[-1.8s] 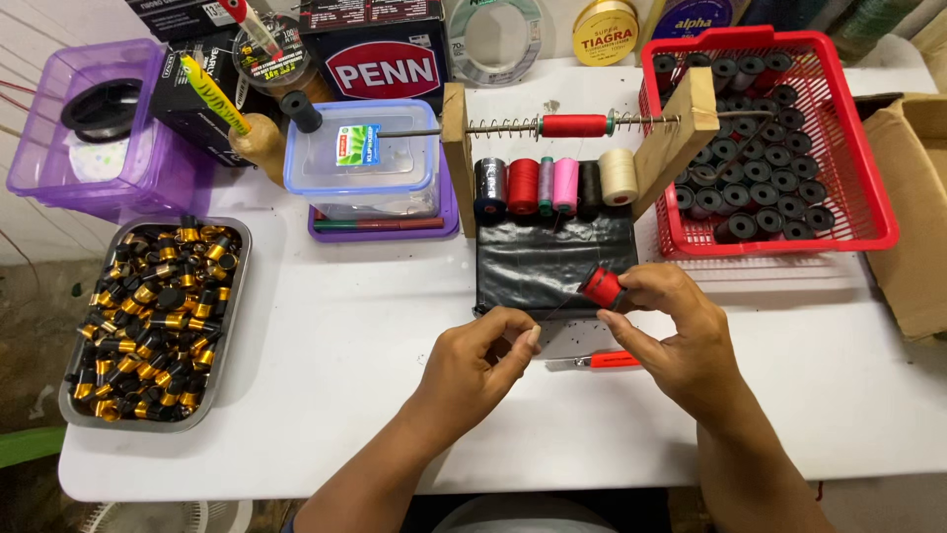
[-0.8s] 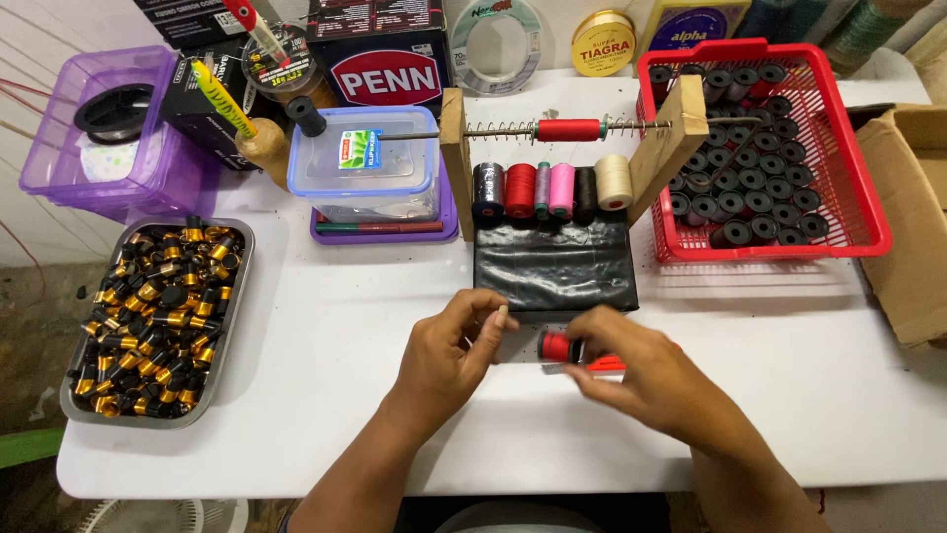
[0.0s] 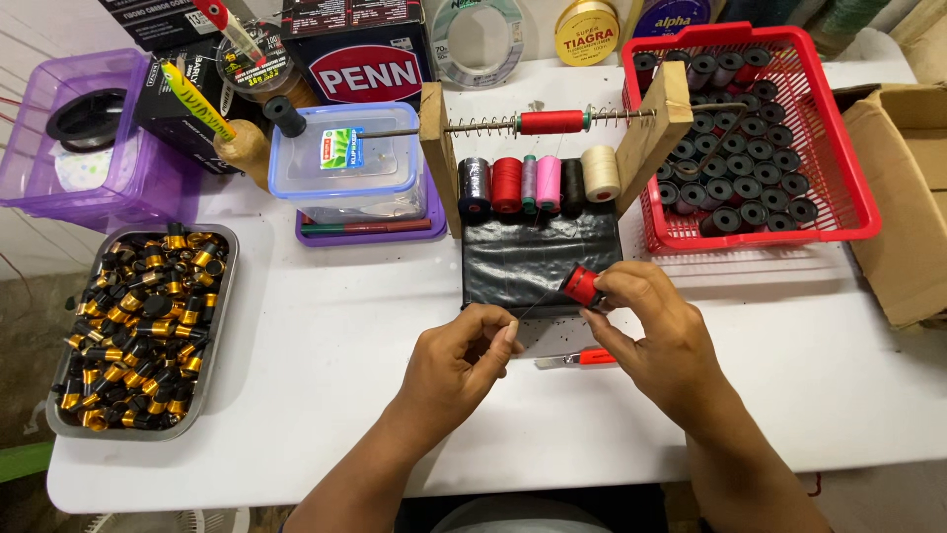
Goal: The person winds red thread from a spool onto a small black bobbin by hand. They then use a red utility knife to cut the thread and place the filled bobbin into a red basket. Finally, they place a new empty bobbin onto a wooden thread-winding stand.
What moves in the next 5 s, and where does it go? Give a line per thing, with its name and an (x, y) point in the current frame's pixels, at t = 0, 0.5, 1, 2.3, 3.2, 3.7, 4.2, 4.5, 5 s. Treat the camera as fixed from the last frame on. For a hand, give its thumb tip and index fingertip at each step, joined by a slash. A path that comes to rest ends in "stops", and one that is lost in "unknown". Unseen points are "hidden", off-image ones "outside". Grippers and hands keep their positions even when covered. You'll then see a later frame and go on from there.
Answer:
small black bobbin with red thread: (584, 287) (584, 283) (575, 275) (585, 268) (547, 399) (571, 287) (589, 264) (591, 262) (610, 260)
left hand: (514, 330)/(518, 332) (516, 328)/(518, 330) (510, 324)/(515, 321) (510, 322)/(512, 313) (489, 309)/(492, 290) (493, 332)/(493, 334) (510, 332)/(510, 327) (512, 330)/(515, 309) (510, 340)/(516, 327)
right hand: (591, 309)/(596, 283) (590, 305)/(596, 281) (581, 298)/(595, 263) (599, 278)/(601, 255) (564, 404)/(548, 377) (576, 315)/(582, 282) (594, 288)/(610, 261) (597, 287)/(610, 258) (617, 280)/(630, 249)

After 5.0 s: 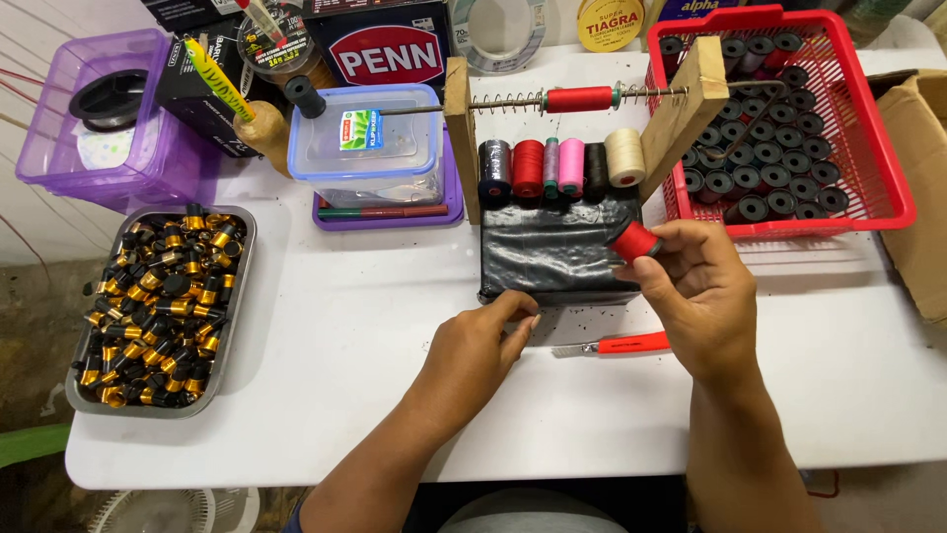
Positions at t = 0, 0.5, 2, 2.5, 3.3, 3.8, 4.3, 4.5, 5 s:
small black bobbin with red thread: (635, 243) (630, 268) (621, 251) (619, 261) (567, 318) (605, 260) (609, 268) (604, 283) (557, 355)
left hand: (529, 323)/(535, 311) (531, 324)/(540, 309) (545, 327)/(549, 326) (545, 328)/(554, 303) (508, 300)/(510, 288) (531, 317)/(533, 316) (534, 316)/(539, 298) (530, 314)/(541, 290) (507, 296)/(506, 271)
right hand: (642, 262)/(656, 232) (655, 276)/(644, 253) (628, 277)/(643, 243) (626, 287)/(637, 247) (578, 345)/(571, 303) (612, 287)/(625, 254) (616, 295)/(632, 258) (619, 312)/(622, 270) (576, 375)/(563, 341)

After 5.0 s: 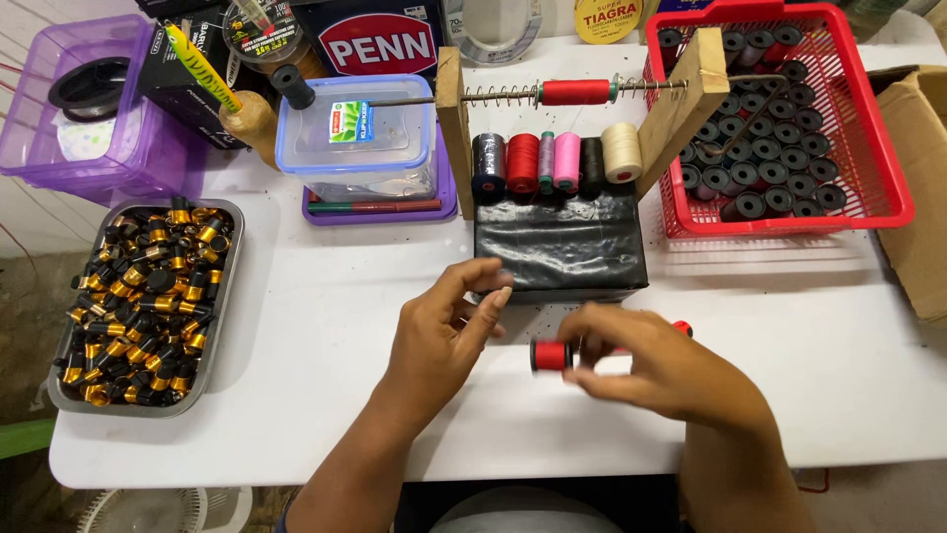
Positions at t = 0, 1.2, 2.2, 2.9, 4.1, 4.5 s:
small black bobbin with red thread: (552, 355) (597, 267) (599, 310) (586, 279) (610, 288) (570, 403)
left hand: (500, 295)/(500, 269) (529, 316)/(531, 313) (523, 317)/(535, 287) (518, 321)/(517, 323) (520, 324)/(533, 291) (507, 306)/(511, 269)
right hand: (571, 376)/(558, 341) (604, 293)/(616, 259) (621, 333)/(611, 294) (590, 310)/(595, 272) (631, 314)/(626, 279) (595, 417)/(577, 385)

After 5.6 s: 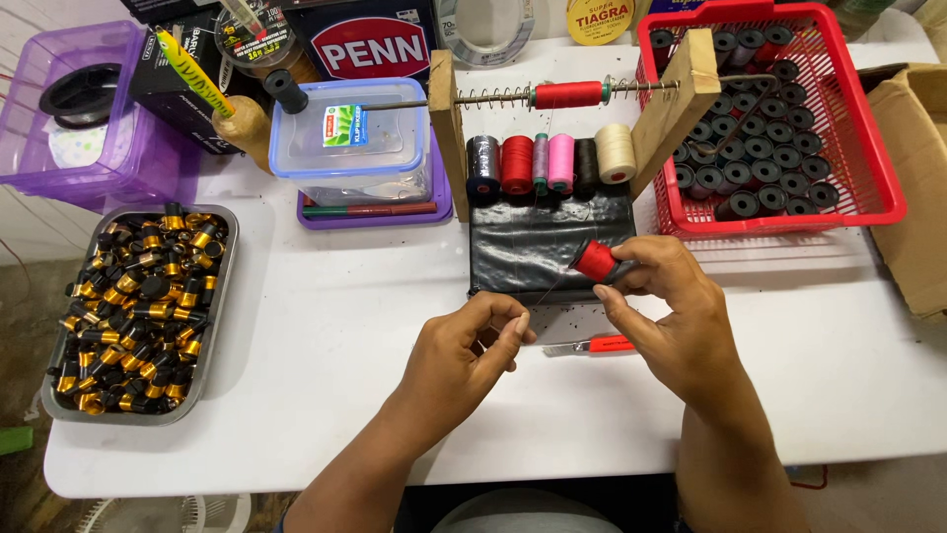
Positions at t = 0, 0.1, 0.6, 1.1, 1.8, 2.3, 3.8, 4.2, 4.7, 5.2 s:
small black bobbin with red thread: (596, 262) (597, 264) (605, 282) (556, 381) (596, 264) (607, 259) (557, 332) (595, 265) (603, 260) (607, 258)
left hand: (524, 324)/(528, 323) (524, 323)/(529, 320) (521, 319)/(531, 293) (497, 305)/(491, 278) (515, 321)/(515, 325) (525, 319)/(525, 301) (493, 307)/(501, 304) (518, 321)/(521, 320) (525, 323)/(525, 319) (528, 322)/(528, 315)
right hand: (607, 291)/(618, 255) (608, 293)/(621, 255) (621, 312)/(621, 270) (577, 404)/(568, 373) (602, 294)/(616, 257) (612, 290)/(630, 255) (568, 359)/(561, 316) (604, 292)/(611, 261) (609, 289)/(621, 254) (614, 286)/(627, 252)

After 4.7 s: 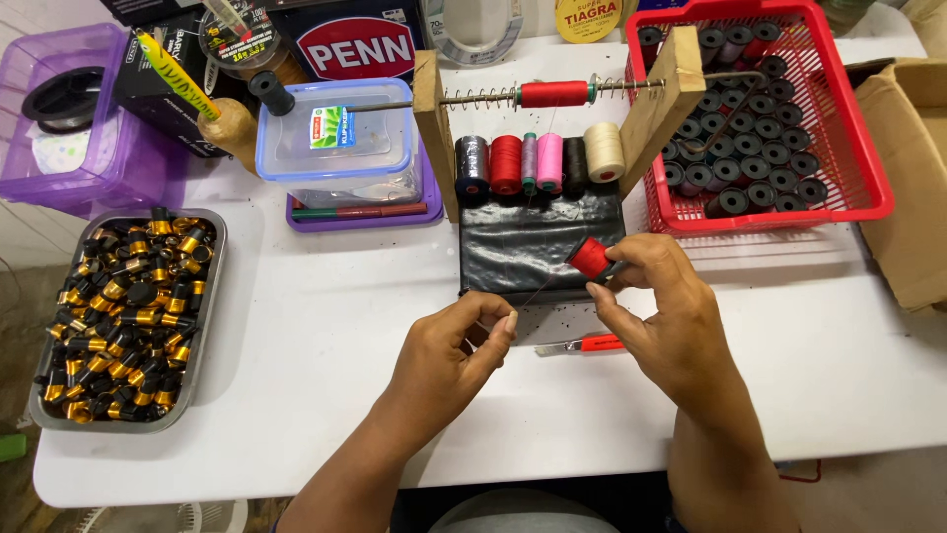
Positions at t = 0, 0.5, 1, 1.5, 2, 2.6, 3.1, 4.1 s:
small black bobbin with red thread: (592, 259) (596, 257) (600, 258) (588, 285) (548, 382) (583, 268) (590, 265) (588, 287)
left hand: (515, 323)/(514, 320) (518, 323)/(518, 315) (521, 324)/(523, 308) (517, 322)/(526, 301) (499, 309)/(500, 290) (519, 330)/(518, 339) (521, 330)/(523, 334) (525, 334)/(532, 321)
right hand: (598, 289)/(609, 253) (603, 285)/(615, 251) (604, 287)/(622, 252) (601, 319)/(612, 273) (571, 400)/(558, 373) (591, 296)/(600, 265) (594, 293)/(609, 258) (600, 316)/(611, 273)

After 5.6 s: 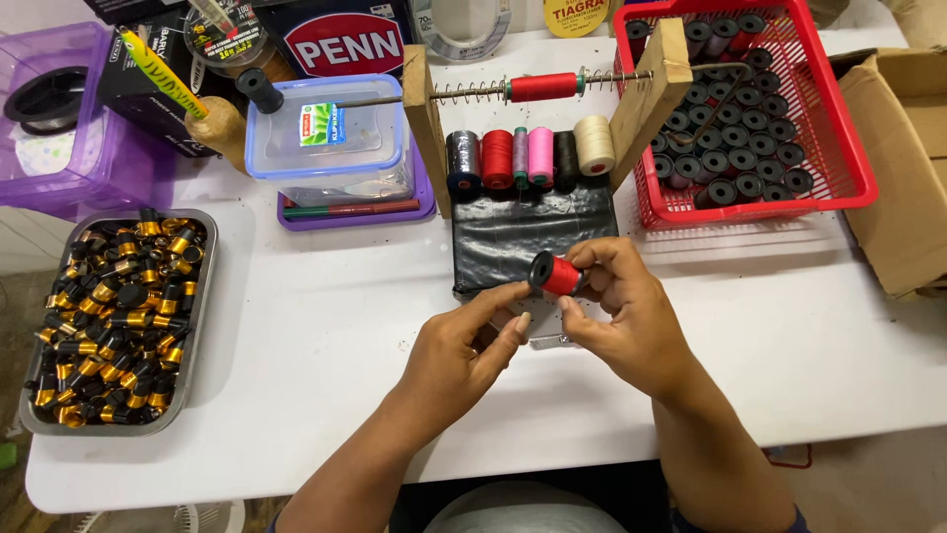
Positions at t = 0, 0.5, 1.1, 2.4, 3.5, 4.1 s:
small black bobbin with red thread: (556, 275) (551, 280) (563, 283) (568, 303) (549, 316) (548, 320)
left hand: (521, 320)/(530, 291) (523, 325)/(529, 290) (520, 322)/(524, 316) (507, 313)/(519, 331) (493, 319)/(539, 285) (484, 314)/(540, 291)
right hand: (562, 302)/(576, 264) (556, 306)/(554, 261) (556, 299)/(556, 269) (585, 317)/(549, 286) (564, 338)/(552, 296) (563, 345)/(550, 297)

